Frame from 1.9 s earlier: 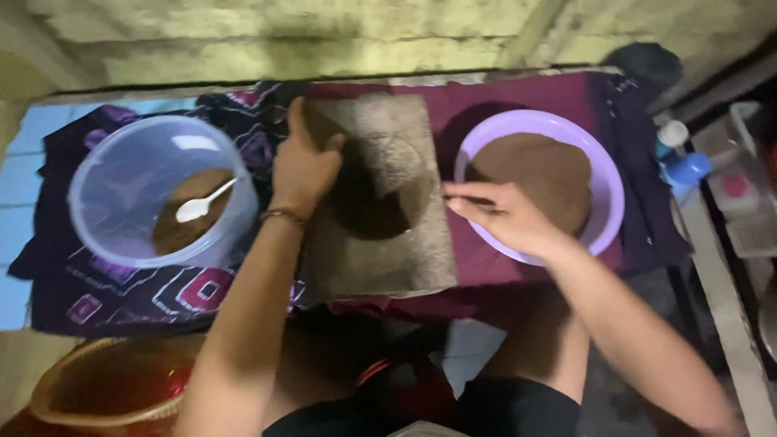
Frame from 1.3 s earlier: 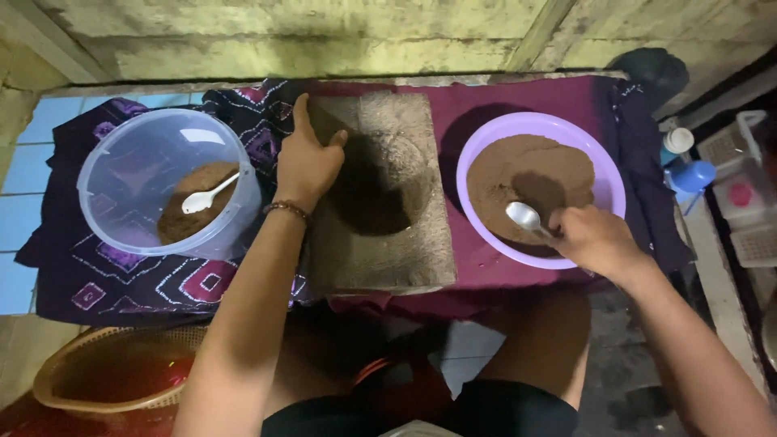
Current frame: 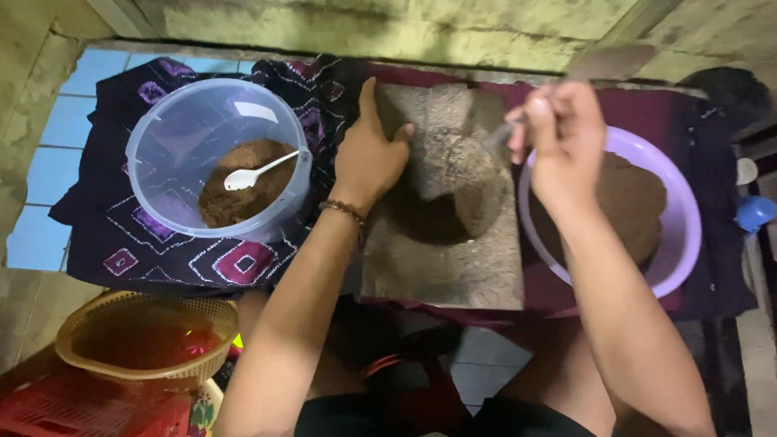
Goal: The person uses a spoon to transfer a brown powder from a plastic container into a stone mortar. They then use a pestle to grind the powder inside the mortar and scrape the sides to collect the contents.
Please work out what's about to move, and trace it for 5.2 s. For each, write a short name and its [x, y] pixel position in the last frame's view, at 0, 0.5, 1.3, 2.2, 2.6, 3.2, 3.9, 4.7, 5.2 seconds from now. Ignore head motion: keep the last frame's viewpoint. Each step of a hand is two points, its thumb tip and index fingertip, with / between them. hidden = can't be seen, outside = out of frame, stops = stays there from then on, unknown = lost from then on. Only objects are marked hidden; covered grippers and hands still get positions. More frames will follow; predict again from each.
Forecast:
metal spoon: [556, 95] [467, 80] [455, 94] [444, 122] [442, 126] [445, 136] [491, 176] [496, 203] [494, 185]
rectangular stone mortar: [442, 197] [443, 188] [435, 168] [440, 186] stops
right hand: [535, 98]/[536, 113] [465, 83]/[467, 93] [445, 100]/[443, 109] [456, 125]/[433, 126] [455, 123]/[436, 133] [450, 141]/[440, 132] [477, 180]/[473, 180] [530, 123]/[478, 162] [495, 190]/[487, 193]

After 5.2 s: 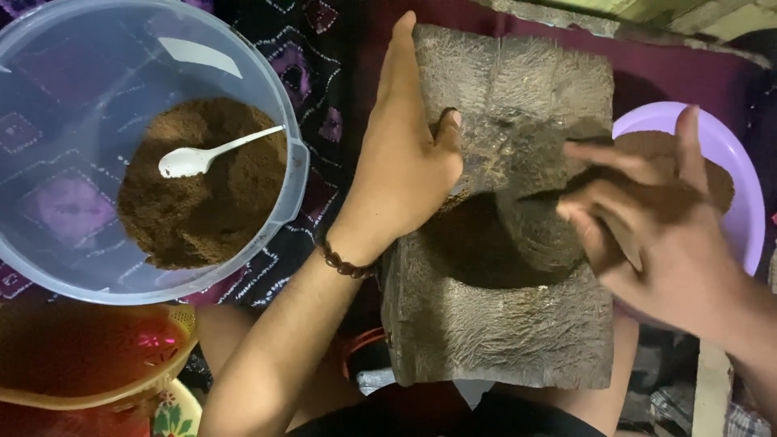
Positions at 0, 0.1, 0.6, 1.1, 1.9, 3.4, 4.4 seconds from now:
metal spoon: [583, 212] [582, 215] [573, 249] [556, 194] [572, 194] [534, 64] [514, 85]
left hand: [454, 122]/[405, 19] [455, 122]/[406, 16] [454, 124]/[405, 19] [453, 124]/[406, 18] [454, 120]/[404, 16] [451, 114]/[431, 24] [455, 114]/[409, 16]
right hand: [586, 222]/[568, 221] [576, 234]/[567, 230] [565, 252]/[557, 260] [545, 219]/[576, 239] [582, 191]/[555, 210] [547, 45]/[531, 94] [511, 68]/[511, 95]

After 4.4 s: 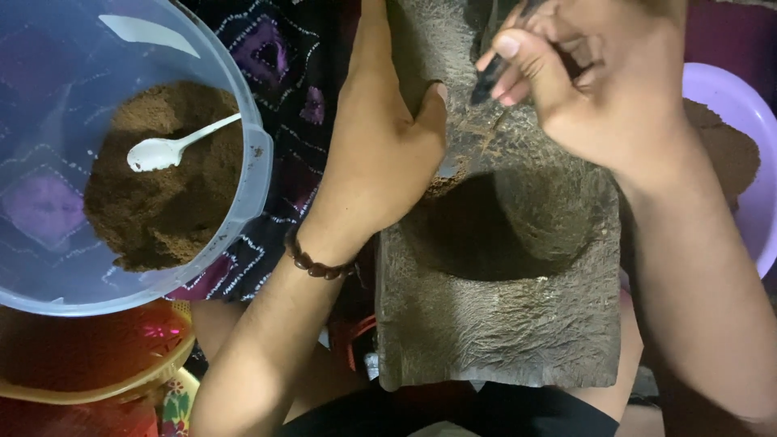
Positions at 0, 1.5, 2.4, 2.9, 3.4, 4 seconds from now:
metal spoon: [507, 51] [562, 101] [548, 102] [543, 106] [526, 119] [497, 154]
right hand: [504, 31]/[504, 63] [560, 89]/[532, 111] [548, 105]/[522, 110] [548, 111]/[540, 121] [546, 134]/[533, 122] [547, 135]/[514, 137]

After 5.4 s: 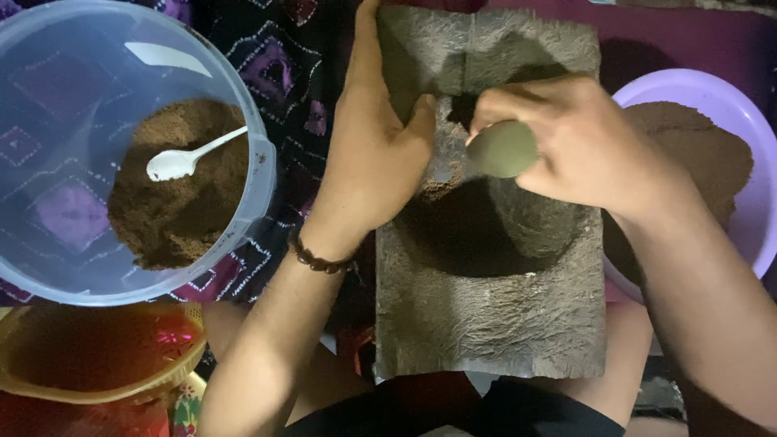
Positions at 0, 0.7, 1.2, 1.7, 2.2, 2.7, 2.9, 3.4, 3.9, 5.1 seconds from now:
metal spoon: [494, 147] [484, 135] [476, 140] [476, 142] [479, 144] [484, 146] [481, 145] [483, 144] [489, 144] [582, 206]
rectangular stone mortar: [489, 198] [489, 198] [491, 197] [490, 198] [490, 198] [489, 198] [489, 198] [488, 199] [488, 199] [469, 197]
left hand: [426, 100]/outside [427, 98]/outside [427, 99]/outside [430, 98]/outside [429, 101]/outside [428, 101]/outside [427, 100]/outside [430, 101]/outside [428, 101]/outside [440, 131]/[370, 19]
right hand: [515, 156]/[478, 137] [529, 139]/[481, 131] [517, 148]/[492, 147] [518, 149]/[479, 134] [533, 153]/[488, 140] [533, 147]/[485, 138] [525, 153]/[481, 138] [528, 154]/[482, 137] [530, 151]/[481, 133] [621, 236]/[611, 225]

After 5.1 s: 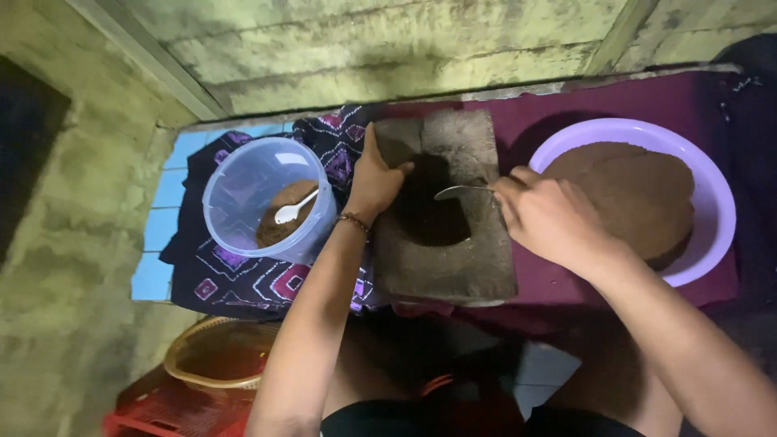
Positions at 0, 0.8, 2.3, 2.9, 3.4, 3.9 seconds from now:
metal spoon: [476, 187] [513, 191] [491, 190] [483, 200] [489, 189] [521, 191]
rectangular stone mortar: [439, 206] [462, 205] [439, 203] [431, 202] [424, 205] [450, 206]
left hand: [411, 168]/[372, 125] [431, 161]/[395, 118] [425, 160]/[396, 118] [429, 165]/[401, 123] [411, 164]/[380, 127] [431, 159]/[395, 114]
right hand: [500, 199]/[500, 197] [536, 203]/[535, 210] [509, 200]/[503, 202] [500, 194]/[517, 218] [505, 189]/[526, 210] [528, 190]/[553, 209]

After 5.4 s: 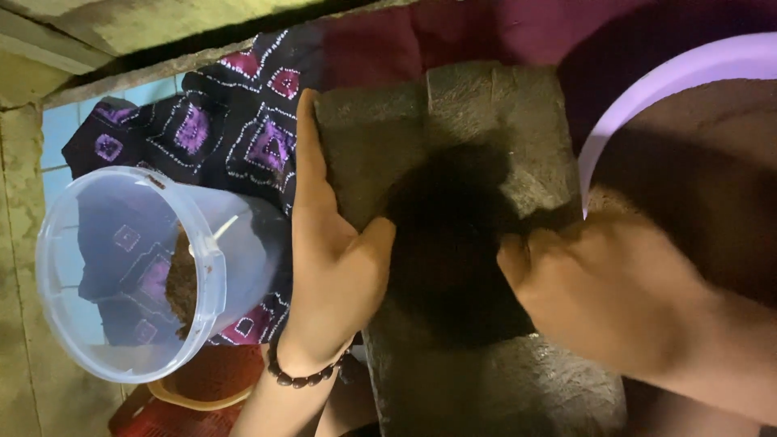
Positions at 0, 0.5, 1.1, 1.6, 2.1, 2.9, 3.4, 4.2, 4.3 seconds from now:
metal spoon: hidden hidden [511, 279] [570, 268] outside [765, 277] [758, 274] outside outside
rectangular stone mortar: [461, 249] [456, 249] [463, 262] [472, 266] [449, 252] [455, 251] [451, 249] [460, 254] [460, 255]
left hand: [382, 220]/[307, 91] [382, 223]/[306, 91] [382, 223]/[305, 96] [386, 216]/[305, 100] [398, 200]/[304, 97] [401, 200]/[312, 113] [400, 197]/[308, 111] [396, 205]/[305, 104] [398, 205]/[305, 106]
right hand: [556, 259]/[550, 282] [508, 303]/[544, 316] [545, 286]/[567, 291] [615, 279]/[616, 291] outside outside outside outside outside

